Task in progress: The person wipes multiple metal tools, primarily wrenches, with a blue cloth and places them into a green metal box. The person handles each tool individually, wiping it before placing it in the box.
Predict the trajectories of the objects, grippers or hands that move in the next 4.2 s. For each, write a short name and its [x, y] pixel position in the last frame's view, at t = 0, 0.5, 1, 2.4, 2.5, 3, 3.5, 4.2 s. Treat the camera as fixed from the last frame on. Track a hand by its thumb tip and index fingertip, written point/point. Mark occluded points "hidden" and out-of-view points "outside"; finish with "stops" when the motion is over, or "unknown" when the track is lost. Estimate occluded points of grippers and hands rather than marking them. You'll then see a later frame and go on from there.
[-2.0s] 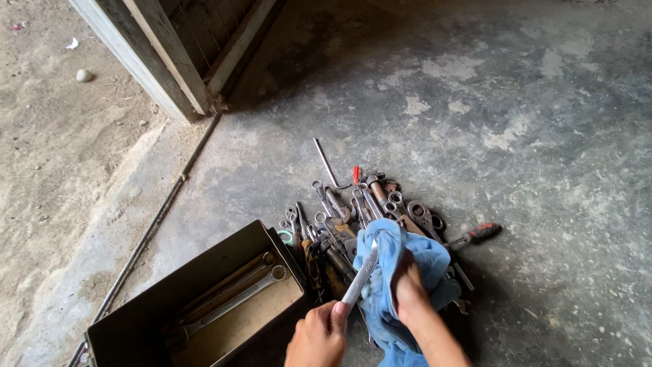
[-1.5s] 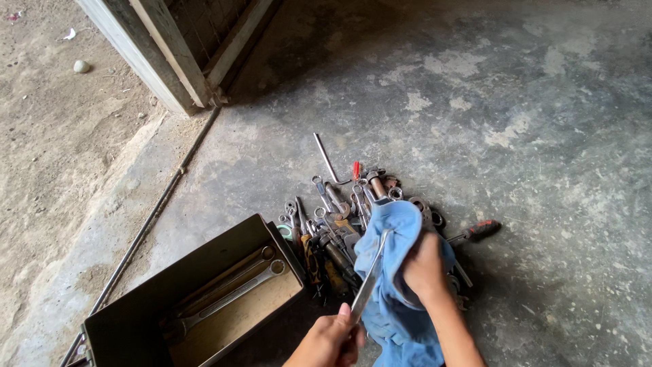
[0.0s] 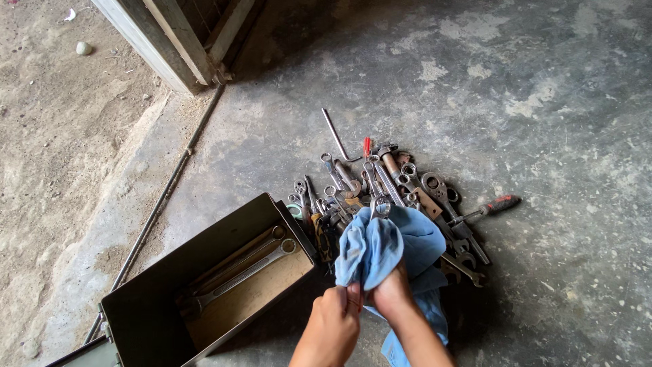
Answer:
blue cloth: [392, 255] [388, 266] [401, 257] [395, 269] [395, 272] [399, 283] [396, 261] [397, 269]
large combination wrench: [365, 265] [364, 272] [371, 284] [347, 292] [341, 293] [333, 287] [355, 289] [372, 306]
left hand: [358, 283]/[352, 309] [354, 293]/[347, 304] [357, 292]/[346, 320] [339, 301]/[329, 314] [339, 298]/[329, 296] [327, 289]/[321, 296] [345, 297]/[345, 325] [365, 315]/[357, 323]
right hand: [377, 244]/[369, 240] [371, 251]/[365, 255] [403, 236]/[390, 228] [403, 251]/[399, 238] [407, 252]/[403, 240] [412, 244]/[396, 240] [406, 241]/[399, 224] [431, 226]/[419, 231]

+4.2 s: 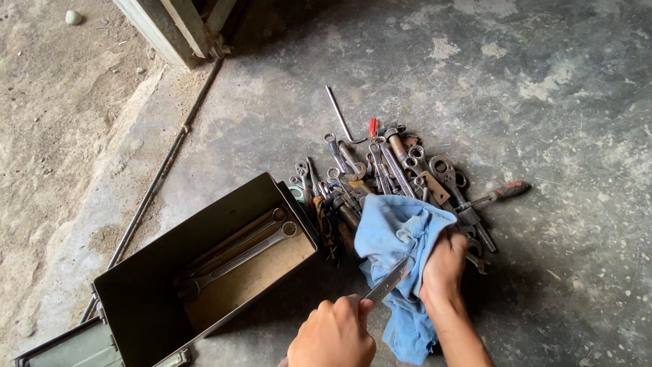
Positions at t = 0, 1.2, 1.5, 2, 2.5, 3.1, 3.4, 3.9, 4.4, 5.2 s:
blue cloth: [400, 260] [384, 260] [399, 255] [375, 264] [382, 249] [380, 249] [397, 261] [395, 278] [387, 274] [386, 270]
large combination wrench: [374, 296] [366, 250] [390, 257] [363, 220] [374, 253] [374, 260] [375, 266] [322, 252] [336, 208] [391, 230]
left hand: [366, 305]/[357, 313] [357, 266]/[355, 291] [360, 294]/[367, 317] [335, 250]/[339, 266] [348, 279]/[354, 300] [348, 291]/[351, 308] [348, 315]/[336, 306] [252, 211]/[247, 200] [335, 204]/[318, 198] [333, 238]/[333, 285]
right hand: [437, 217]/[425, 221] [363, 254]/[358, 246] [409, 211]/[398, 205] [351, 275]/[350, 257] [411, 186]/[399, 188] [403, 208]/[394, 205] [428, 195]/[419, 194] [448, 290]/[405, 250] [354, 291]/[358, 258] [357, 285]/[367, 259]

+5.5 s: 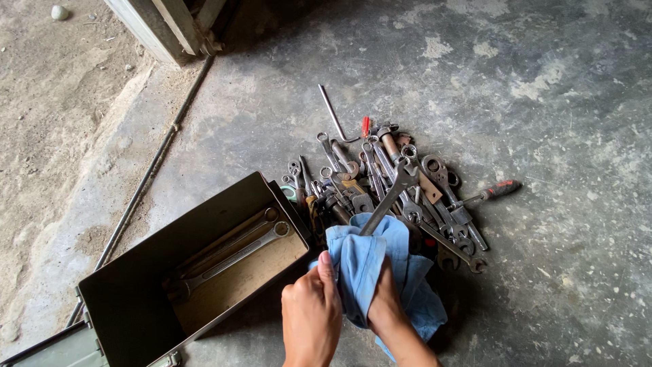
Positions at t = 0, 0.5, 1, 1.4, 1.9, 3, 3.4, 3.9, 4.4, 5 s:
blue cloth: [377, 267] [381, 264] [374, 262] [387, 253] [388, 255] [395, 265] [410, 262] [417, 264] [416, 257] [408, 253]
large combination wrench: [369, 226] [361, 258] [359, 238] [357, 239] [327, 229] [341, 206] [381, 197] [385, 191] [385, 202] [370, 178]
left hand: [324, 257]/[335, 282] [317, 276]/[332, 318] [316, 261]/[334, 302] [318, 251]/[333, 295] [277, 229]/[282, 266] [299, 187]/[291, 216] [340, 175]/[326, 202] [351, 165]/[332, 193] [341, 191]/[336, 213] [323, 163]/[316, 196]
right hand: [354, 263]/[359, 245] [398, 229]/[392, 221] [368, 241]/[375, 235] [405, 187]/[407, 181] [402, 192]/[409, 190] [411, 200]/[420, 201] [451, 187]/[445, 191] [461, 186]/[460, 185] [460, 179]/[453, 180] [447, 166]/[438, 169]

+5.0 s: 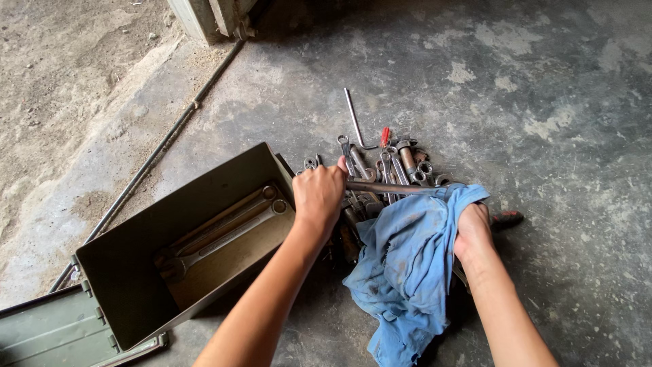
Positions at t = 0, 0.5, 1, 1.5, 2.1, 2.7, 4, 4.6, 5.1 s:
blue cloth: [407, 265] [423, 260] [425, 253] [425, 254] [382, 239] [389, 287] [388, 280] [395, 269] [415, 280]
large combination wrench: [387, 188] [413, 215] [420, 220] [425, 220] [398, 165] [353, 202] [321, 217] [213, 213] [222, 219]
left hand: [344, 165]/[330, 196] [349, 214]/[341, 241] [350, 238]/[347, 261] [356, 230]/[354, 257] [354, 207]/[351, 232] [359, 208]/[353, 206] [326, 213]/[316, 220] [196, 220]/[191, 221] [208, 225]/[202, 226]
right hand: [458, 188]/[449, 189] [481, 174]/[479, 172] [496, 184]/[476, 178] [490, 168]/[482, 166] [371, 193]/[369, 192] [393, 245]/[387, 238] [411, 212]/[411, 210] [433, 220]/[431, 211] [474, 247]/[443, 239]

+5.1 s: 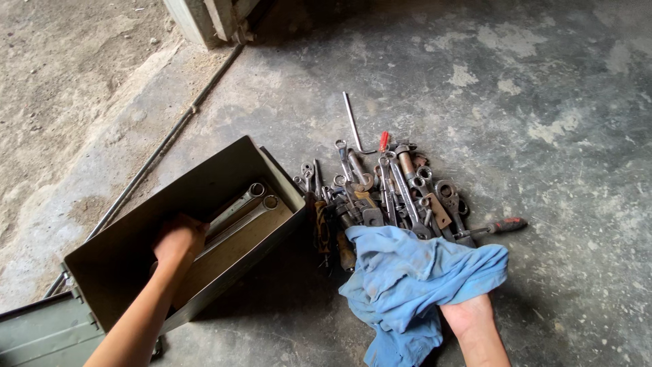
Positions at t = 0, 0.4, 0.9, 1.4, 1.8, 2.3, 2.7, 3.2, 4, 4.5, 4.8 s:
blue cloth: [413, 283] [445, 277] [481, 280] [452, 277] [428, 269] [409, 260] [390, 250] [394, 260] [386, 260] stops
medium combination wrench: [403, 190] [403, 190] [403, 190] [398, 187] [404, 186] [393, 207] [362, 247] [369, 214] [368, 222] [391, 218] [387, 213]
left hand: [204, 228]/[198, 229] [211, 221]/[209, 227] [394, 193]/[388, 199] [417, 223]/[400, 222] [398, 240]/[398, 232] [365, 284]/[367, 278] [345, 309]/[350, 282] [347, 292]/[348, 274] [353, 267]/[366, 270] [356, 251]/[380, 266] [367, 253]/[360, 271]
right hand: [473, 250]/[442, 241] [576, 252]/[520, 228] [635, 271]/[607, 265] [521, 253]/[508, 244] [448, 245]/[437, 234] [386, 226]/[394, 222] [385, 198]/[388, 192] [362, 247]/[370, 241] [377, 249]/[359, 259] [389, 254]/[377, 262] [380, 244]/[370, 238]

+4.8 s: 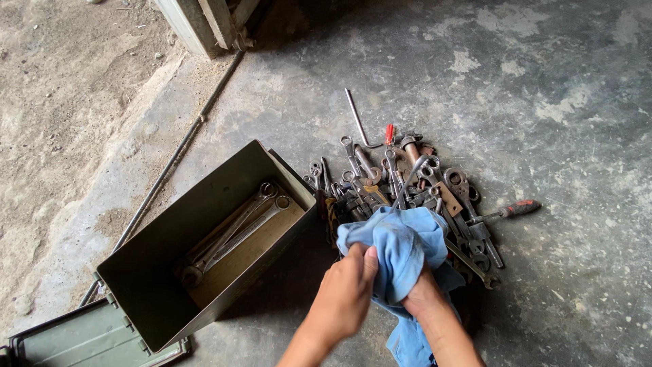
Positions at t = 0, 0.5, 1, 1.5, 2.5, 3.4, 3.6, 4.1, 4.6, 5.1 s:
blue cloth: [399, 255] [407, 263] [407, 272] [400, 270] [420, 261] [428, 270] [426, 270] [416, 271] [418, 271] [401, 265]
medium combination wrench: [395, 211] [387, 247] [371, 256] [328, 265] [342, 238] [374, 263] [382, 260] [373, 254] [383, 234] [348, 253]
left hand: [376, 253]/[371, 270] [370, 286]/[360, 280] [349, 279]/[342, 296] [293, 278]/[296, 272] [320, 262]/[315, 286] [345, 283]/[339, 302] [349, 282]/[344, 297] [333, 274]/[334, 273] [339, 268]/[343, 251] [321, 266]/[318, 265]
right hand: [391, 242]/[382, 237] [430, 198]/[420, 196] [414, 227]/[413, 211] [391, 257]/[378, 250] [454, 231]/[422, 218] [481, 242]/[455, 224] [472, 237]/[455, 222] [435, 231]/[418, 227] [440, 212]/[422, 212] [395, 242]/[391, 246]

